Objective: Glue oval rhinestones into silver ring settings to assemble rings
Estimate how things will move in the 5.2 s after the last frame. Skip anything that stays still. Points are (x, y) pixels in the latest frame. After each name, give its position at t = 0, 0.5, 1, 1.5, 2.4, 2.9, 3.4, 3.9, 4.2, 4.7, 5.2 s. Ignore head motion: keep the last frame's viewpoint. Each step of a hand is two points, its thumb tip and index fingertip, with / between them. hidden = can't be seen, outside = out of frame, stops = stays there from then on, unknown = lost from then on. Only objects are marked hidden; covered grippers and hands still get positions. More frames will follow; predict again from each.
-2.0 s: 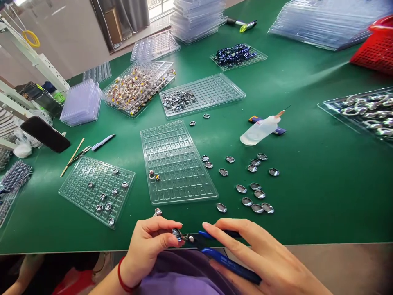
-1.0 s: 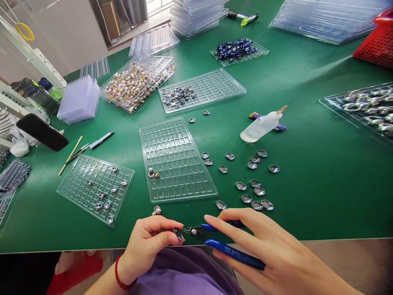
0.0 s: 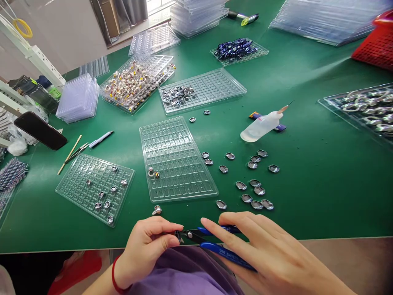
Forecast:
blue-handled cutting pliers: (212, 241) (270, 202) (299, 167) stops
translucent glue bottle: (261, 127) (261, 127) (261, 127) (229, 166) (167, 239) (180, 241) (194, 243) stops
silver ring setting: (157, 211) (157, 211) (157, 211) (148, 237) (146, 243) (147, 239) stops
left hand: (182, 237)/(186, 229) (187, 238)/(191, 231) (153, 216)/(154, 211) (149, 243)/(150, 245) (150, 249)/(150, 241) (147, 248)/(151, 241) stops
right hand: (226, 240)/(206, 225) (254, 203)/(247, 184) (271, 143)/(288, 127) unknown

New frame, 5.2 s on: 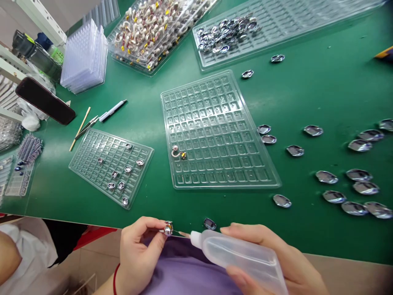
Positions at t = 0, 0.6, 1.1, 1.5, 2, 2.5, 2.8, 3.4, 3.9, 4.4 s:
translucent glue bottle: (239, 257) (240, 258) (333, 227) outside outside stops
dark oval rhinestone: (209, 224) (209, 224) (209, 224) (209, 224) (196, 232) (182, 241) (185, 240) (182, 245) (184, 248) (187, 258)
silver ring setting: (168, 229) (169, 228) (165, 228) (159, 233) (164, 236) (175, 248) (178, 248) (183, 259) (187, 260) (189, 274)
left hand: (165, 231)/(168, 228) (165, 231)/(168, 229) (164, 230)/(165, 226) (161, 234)/(158, 225) (166, 237)/(163, 227) (177, 246)/(177, 237) (179, 247)/(180, 238) (176, 249)/(193, 241) (175, 252)/(195, 241) (177, 262)/(194, 256)

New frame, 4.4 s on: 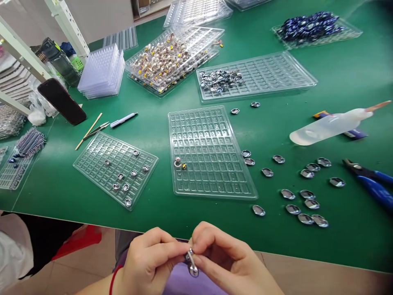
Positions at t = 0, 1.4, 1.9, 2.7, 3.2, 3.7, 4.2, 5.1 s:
dark oval rhinestone: (190, 250) (180, 241) (179, 249) (175, 240) hidden hidden hidden hidden
silver ring setting: (192, 264) (184, 247) (181, 260) (176, 249) hidden hidden hidden hidden
silver ring setting: (179, 164) (179, 164) (179, 164) (179, 164) (179, 164) (179, 164) (179, 164) (166, 201)
left hand: (180, 255)/(197, 247) (190, 257)/(175, 252) (181, 248)/(186, 262) (174, 236)/(181, 255) (176, 235)/(173, 255) unknown
right hand: (190, 252)/(197, 260) (191, 243)/(179, 238) (188, 244)/(182, 250) (187, 235)/(190, 258) (182, 245)/(169, 240) outside (200, 170)/(185, 171) (162, 199)/(166, 197)

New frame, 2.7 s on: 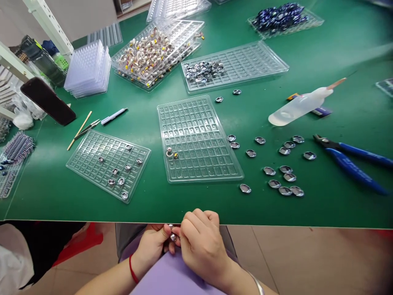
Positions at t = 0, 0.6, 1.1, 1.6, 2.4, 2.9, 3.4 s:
silver ring setting: (171, 153) (171, 153) (171, 153) (171, 153) (159, 189) (148, 228) (153, 223)
right hand: (182, 221)/(187, 242) (177, 230)/(166, 227) outside (190, 158)/(176, 160) (155, 187)/(160, 187) (160, 219)/(138, 215) (158, 221)/(150, 223)

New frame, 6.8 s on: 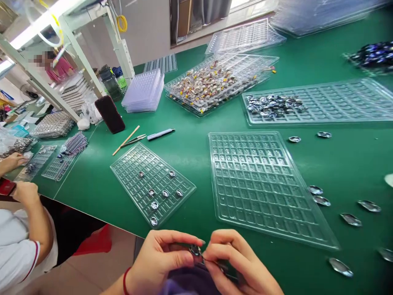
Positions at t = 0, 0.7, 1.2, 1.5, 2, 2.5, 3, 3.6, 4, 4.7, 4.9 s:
silver ring setting: hidden (211, 265) (208, 269) (213, 268) (221, 266) (219, 276) (216, 272) (212, 271) (223, 276) (249, 269) (252, 273)
dark oval rhinestone: (195, 250) (202, 256) (201, 261) (204, 261) (210, 260) (206, 253) (209, 256) (208, 257) (220, 263) (251, 257) (257, 264)
left hand: (201, 263)/(198, 242) (205, 265)/(199, 250) (207, 271)/(195, 258) (214, 275)/(202, 261) (211, 265)/(208, 252) (207, 257)/(206, 247) (214, 264)/(210, 253) (212, 265)/(212, 255) (216, 269)/(224, 262) (258, 290)/(243, 257) (255, 280)/(259, 261)

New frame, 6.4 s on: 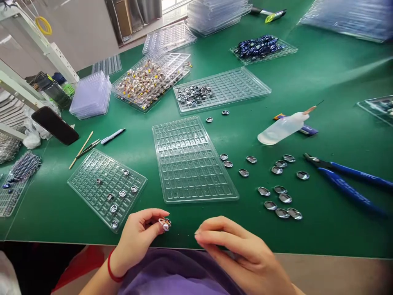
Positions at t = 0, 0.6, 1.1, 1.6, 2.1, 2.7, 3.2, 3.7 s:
dark oval rhinestone: (198, 235) (198, 242) (190, 260) (169, 244) (164, 242) (159, 235) (166, 252) hidden
left hand: (168, 225)/(171, 216) (162, 216)/(172, 211) (189, 271)/(193, 268) (164, 248)/(171, 247) (159, 246)/(164, 247) (154, 238)/(160, 237) (156, 267)/(164, 260) (159, 258)/(168, 254)
right hand: (207, 239)/(197, 242) (210, 247)/(200, 251) (205, 264)/(196, 270) (178, 228)/(164, 225) (175, 222)/(169, 227) (175, 221)/(169, 227) (177, 251)/(166, 254) (179, 253)/(167, 256)

